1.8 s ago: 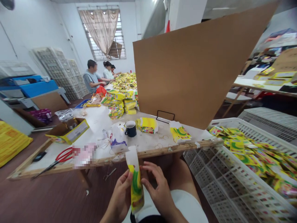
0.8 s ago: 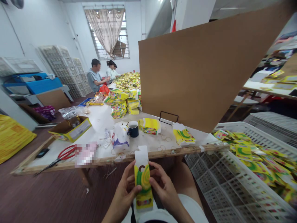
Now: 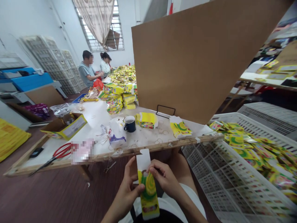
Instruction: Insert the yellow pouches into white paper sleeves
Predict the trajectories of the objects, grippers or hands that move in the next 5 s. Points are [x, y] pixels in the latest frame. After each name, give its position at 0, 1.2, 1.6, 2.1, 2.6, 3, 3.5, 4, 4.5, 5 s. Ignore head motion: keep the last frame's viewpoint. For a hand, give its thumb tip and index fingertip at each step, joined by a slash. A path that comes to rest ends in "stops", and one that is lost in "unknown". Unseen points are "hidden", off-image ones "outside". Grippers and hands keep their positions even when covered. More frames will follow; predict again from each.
yellow printed carton: [148, 191] [153, 178] hidden hidden hidden hidden hidden hidden hidden hidden
yellow printed carton: [180, 127] [180, 127] [180, 127] [181, 126] [152, 151] [132, 170] [134, 168] [136, 167] [146, 187] [144, 181]
left hand: [145, 183]/[139, 162] [145, 177]/[140, 161] [145, 176]/[142, 164] [146, 176]/[144, 167] [135, 169]/[139, 160] [123, 168]/[134, 160] [132, 167]/[137, 163] [136, 169]/[127, 160] [144, 182]/[140, 166] [143, 177]/[141, 165]
right hand: [150, 167]/[149, 171] [158, 163]/[154, 157] [201, 128]/[206, 126] [190, 129]/[190, 130] [166, 152]/[165, 157] [141, 172]/[143, 179] [139, 175]/[137, 179] [140, 174]/[140, 171] [149, 166]/[146, 172] [151, 165]/[144, 164]

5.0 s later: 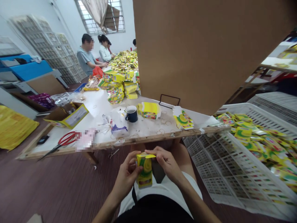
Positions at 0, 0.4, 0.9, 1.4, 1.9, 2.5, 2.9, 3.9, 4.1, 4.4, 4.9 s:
yellow printed carton: [145, 170] [144, 171] [143, 171] [233, 126] hidden hidden hidden hidden hidden hidden hidden
yellow printed carton: [183, 119] [183, 119] [183, 119] [183, 119] [182, 119] [140, 159] [143, 168] [145, 166] [144, 162] [151, 180] [149, 178]
left hand: [144, 166]/[142, 154] [144, 166]/[142, 152] [141, 164]/[144, 160] [144, 162]/[142, 151] [142, 163]/[143, 156] [140, 161]/[142, 151] [142, 159]/[151, 162] [144, 161]/[145, 158] [143, 162]/[137, 149] [149, 176]/[145, 165] [148, 171]/[147, 157]
right hand: [153, 155]/[145, 154] [146, 163]/[144, 154] [145, 161]/[145, 160] [214, 118]/[216, 116] [186, 120]/[186, 122] [150, 162]/[149, 159] [150, 164]/[147, 156] [147, 161]/[146, 163] [151, 159]/[151, 150] [155, 160]/[154, 163] [154, 162]/[149, 159]

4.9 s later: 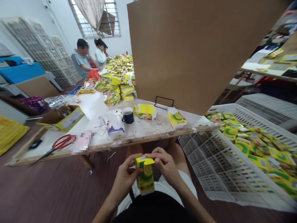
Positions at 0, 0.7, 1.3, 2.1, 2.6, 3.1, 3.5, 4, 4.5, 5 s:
yellow printed carton: [145, 175] [165, 154] hidden hidden hidden hidden hidden hidden hidden hidden
yellow printed carton: [177, 118] [177, 118] [177, 115] [134, 158] [135, 171] [140, 167] [143, 165] [147, 178] [145, 175] hidden
left hand: [144, 169]/[143, 156] [139, 160]/[140, 152] [138, 161]/[138, 155] [133, 158]/[137, 150] [133, 156]/[145, 163] [139, 160]/[142, 158] [141, 165]/[136, 149] [144, 170]/[141, 154] [144, 168]/[142, 154] [145, 165]/[144, 155]
right hand: [149, 160]/[145, 157] [174, 146]/[171, 145] [184, 117]/[186, 116] [140, 164]/[142, 163] [144, 160]/[144, 154] [142, 160]/[141, 163] [149, 158]/[148, 149] [152, 156]/[148, 153] [144, 161]/[144, 155] [204, 121]/[211, 119]

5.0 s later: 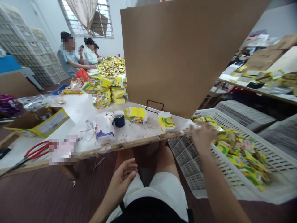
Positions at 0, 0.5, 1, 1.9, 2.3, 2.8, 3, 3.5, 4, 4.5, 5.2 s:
yellow printed carton: [166, 121] [167, 120] [168, 122] [128, 161] [136, 176] [138, 182] [137, 179] [137, 181] [143, 181] hidden hidden
yellow printed carton: hidden hidden hidden [167, 121] [167, 121] [167, 121] [167, 121] [167, 121] [167, 121] [165, 120] [143, 144]
left hand: [136, 171]/[135, 161] [135, 171]/[135, 163] [133, 168]/[134, 161] [128, 165]/[123, 156] [133, 172]/[130, 159] [135, 176]/[132, 159] [135, 174]/[134, 162] [136, 176]/[135, 160] [139, 175]/[134, 160] [137, 172]/[133, 158] [129, 165]/[129, 156]
right hand: [190, 125]/[196, 123] [173, 123]/[175, 123] [168, 127]/[167, 131] [133, 167]/[136, 169] [140, 165]/[139, 151] [144, 160]/[139, 153] [142, 161]/[137, 161] [137, 173]/[137, 159] [151, 159]/[151, 159] [170, 122]/[174, 121] [152, 142]/[153, 144]

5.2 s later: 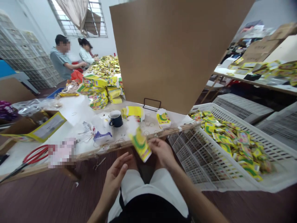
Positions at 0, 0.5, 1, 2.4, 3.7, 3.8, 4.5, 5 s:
yellow printed carton: [140, 143] [127, 166] [132, 173] [137, 180] [137, 177] [137, 177] [139, 179] [140, 183]
left hand: [126, 164]/[127, 155] [125, 166]/[126, 158] [131, 168]/[131, 164] [135, 179]/[135, 159] [134, 176]/[130, 158] [133, 174]/[131, 157] [133, 171]/[130, 156] [136, 173]/[134, 160]
right hand: [149, 140]/[150, 142] [133, 171]/[135, 174] [135, 168]/[136, 172] [139, 167]/[136, 161] [137, 167]/[135, 156] [138, 164]/[136, 156] [141, 160]/[137, 154] [138, 165]/[137, 162]

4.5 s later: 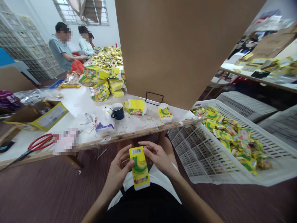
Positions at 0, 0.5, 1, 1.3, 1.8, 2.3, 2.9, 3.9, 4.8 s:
yellow printed carton: [140, 167] [141, 171] [254, 139] hidden hidden hidden hidden hidden hidden
yellow printed carton: [165, 112] [165, 112] [165, 112] [165, 112] [165, 112] [164, 109] [126, 156] [128, 164] [137, 170]
left hand: [134, 160]/[131, 147] [137, 162]/[135, 151] [135, 159]/[132, 148] [137, 160]/[134, 151] [138, 161]/[135, 153] [138, 162]/[137, 156] [122, 151]/[127, 145] [130, 156]/[134, 153] [135, 167]/[134, 156]
right hand: [142, 150]/[138, 144] [139, 155]/[138, 152] [271, 135]/[273, 133] [207, 139]/[209, 138] [173, 116]/[179, 114] [166, 109]/[170, 110] [130, 154]/[134, 156] [132, 159]/[129, 157] [141, 152]/[139, 154]

